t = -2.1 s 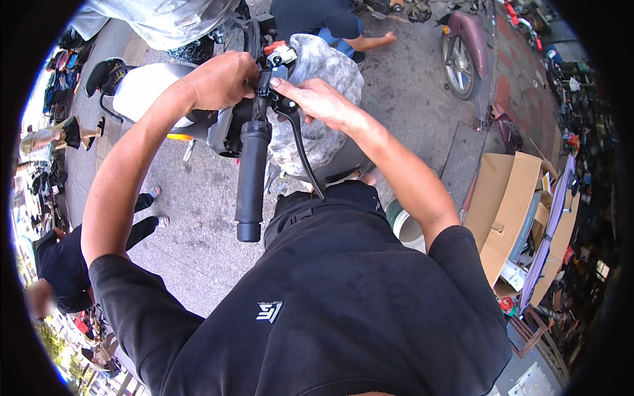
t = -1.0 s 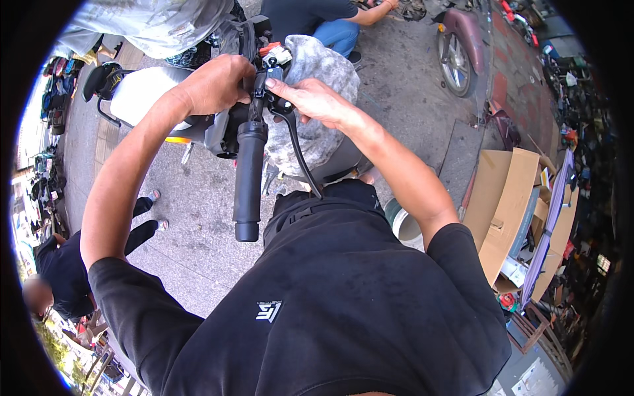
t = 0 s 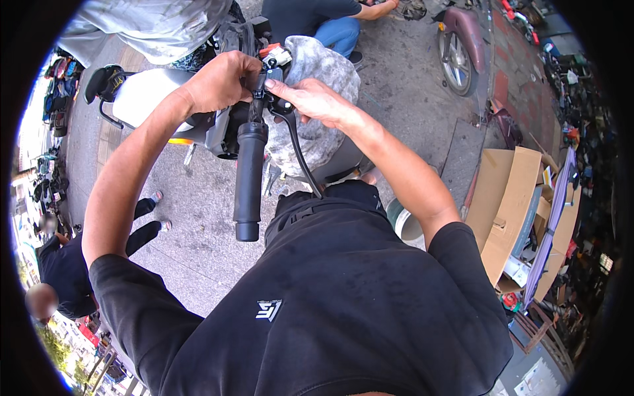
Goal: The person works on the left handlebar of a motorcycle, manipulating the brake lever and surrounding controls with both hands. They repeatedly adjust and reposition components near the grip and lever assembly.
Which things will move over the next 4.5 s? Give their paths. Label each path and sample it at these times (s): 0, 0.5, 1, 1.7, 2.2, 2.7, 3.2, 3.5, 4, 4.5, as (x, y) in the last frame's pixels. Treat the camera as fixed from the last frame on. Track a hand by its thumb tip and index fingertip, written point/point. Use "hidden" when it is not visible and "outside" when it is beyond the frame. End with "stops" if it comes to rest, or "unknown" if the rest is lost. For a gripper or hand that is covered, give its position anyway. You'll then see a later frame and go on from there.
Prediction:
black brake lever assembly: (280, 106) (280, 106) (282, 106) (282, 107) (283, 104) (281, 103) (287, 101) (298, 92) (296, 80) (301, 71)
left hand: (247, 100)/(249, 88) (243, 95)/(244, 86) (244, 96)/(247, 87) (245, 98)/(247, 88) (243, 189)/(256, 185) (280, 106)/(301, 97) (266, 131)/(259, 122) (269, 128)/(273, 115) (281, 113)/(272, 109) (283, 103)/(279, 100)
right hand: (268, 84)/(290, 112) (268, 85)/(291, 113) (268, 84)/(293, 112) (266, 83)/(292, 113) (269, 80)/(289, 108) (264, 82)/(283, 108) (268, 78)/(279, 102) (278, 74)/(283, 94) (295, 59)/(301, 82) (305, 57)/(303, 69)

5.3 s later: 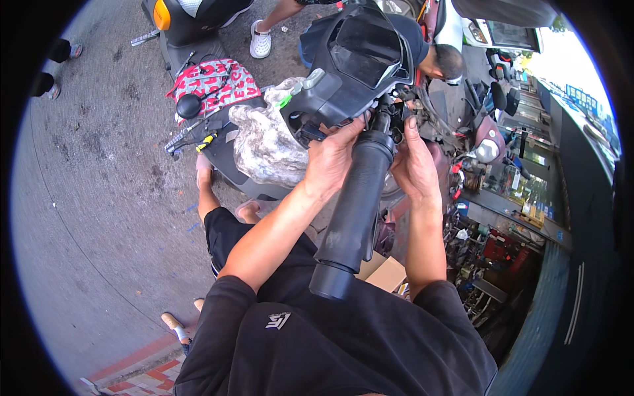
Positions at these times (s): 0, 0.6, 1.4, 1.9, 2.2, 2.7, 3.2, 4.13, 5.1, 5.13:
black brake lever assembly: (396, 127) (373, 129) (355, 112) (362, 120) (366, 125) (367, 130) (369, 131) (356, 123) (353, 118) (352, 118)
left hand: (362, 117)/(361, 103) (352, 106)/(362, 95) (330, 89)/(329, 77) (322, 86)/(330, 85) (336, 94)/(338, 89) (335, 96)/(341, 91) (340, 101)/(342, 100) (316, 86)/(328, 85) (314, 88)/(324, 80) (312, 88)/(323, 80)
right hand: (412, 116)/(390, 118) (398, 109)/(363, 111) (387, 92)/(357, 97) (395, 102)/(365, 117) (394, 103)/(362, 114) (393, 105)/(371, 128) (393, 104)/(375, 129) (395, 102)/(364, 119) stops

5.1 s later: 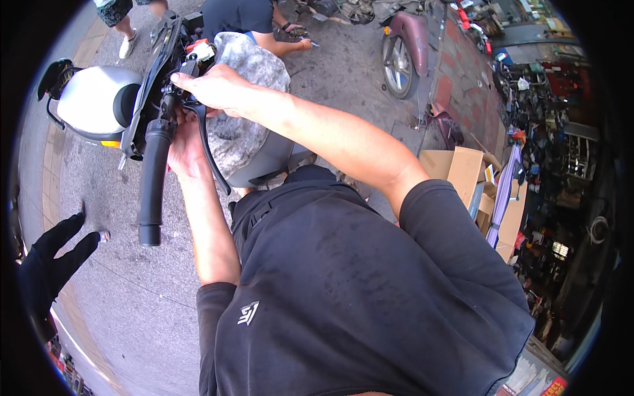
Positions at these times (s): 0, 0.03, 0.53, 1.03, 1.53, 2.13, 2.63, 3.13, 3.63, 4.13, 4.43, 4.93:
black brake lever assembly: (193, 102) (193, 102) (194, 103) (195, 103) (195, 104) (206, 100) (206, 94) (212, 86) (204, 93) (208, 93) stops
left hand: (159, 120)/(165, 106) (158, 120)/(164, 106) (156, 119)/(164, 103) (152, 120)/(164, 102) (154, 114)/(162, 98) (173, 109)/(178, 98) (183, 104)/(190, 93) (206, 104)/(210, 95) (177, 107)/(183, 96) (179, 107)/(190, 94) (179, 107)/(182, 95) (181, 106)/(182, 94)
right hand: (175, 77)/(186, 101) (175, 78)/(186, 100) (174, 78)/(186, 98) (174, 77)/(188, 100) (175, 77)/(187, 100) (185, 74)/(200, 99) (191, 69)/(205, 93) (194, 67)/(207, 93) (191, 71)/(204, 97) (189, 71)/(204, 97) stops

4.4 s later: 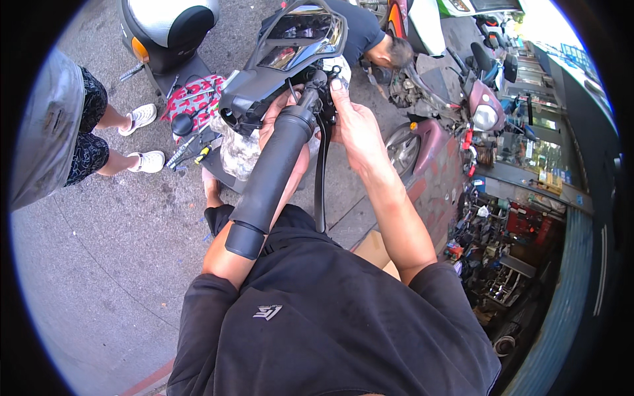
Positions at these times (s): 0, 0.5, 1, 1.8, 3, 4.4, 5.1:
right hand: (339, 81)/(315, 108) (336, 80)/(317, 104) (337, 79)/(316, 109) (331, 78)/(316, 113) (330, 76)/(316, 114) (330, 77)/(320, 117) (332, 76)/(324, 118)

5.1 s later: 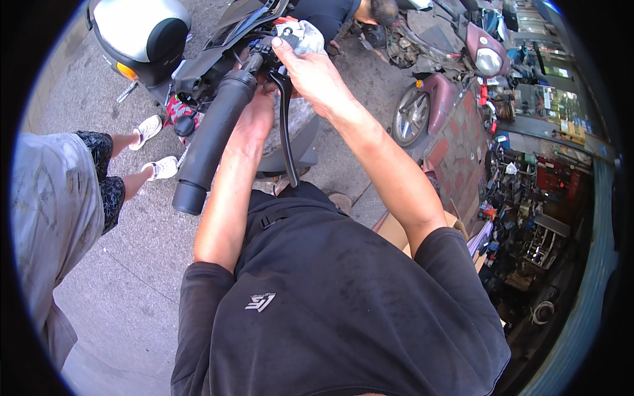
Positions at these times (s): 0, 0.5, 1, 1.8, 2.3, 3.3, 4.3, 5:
black brake lever assembly: (279, 77) (276, 76) (277, 79) (272, 85) (272, 82) (268, 80) stops
left hand: (233, 66)/(250, 55) (230, 65)/(248, 53) (235, 68)/(242, 58) (226, 75)/(241, 62) (223, 72)/(241, 58) stops
right hand: (276, 39)/(284, 81) (273, 38)/(282, 81) (273, 41)/(282, 84) (268, 47)/(272, 87) (266, 47)/(272, 82) (263, 46)/(272, 80) (263, 45)/(274, 79) (265, 44)/(279, 85)

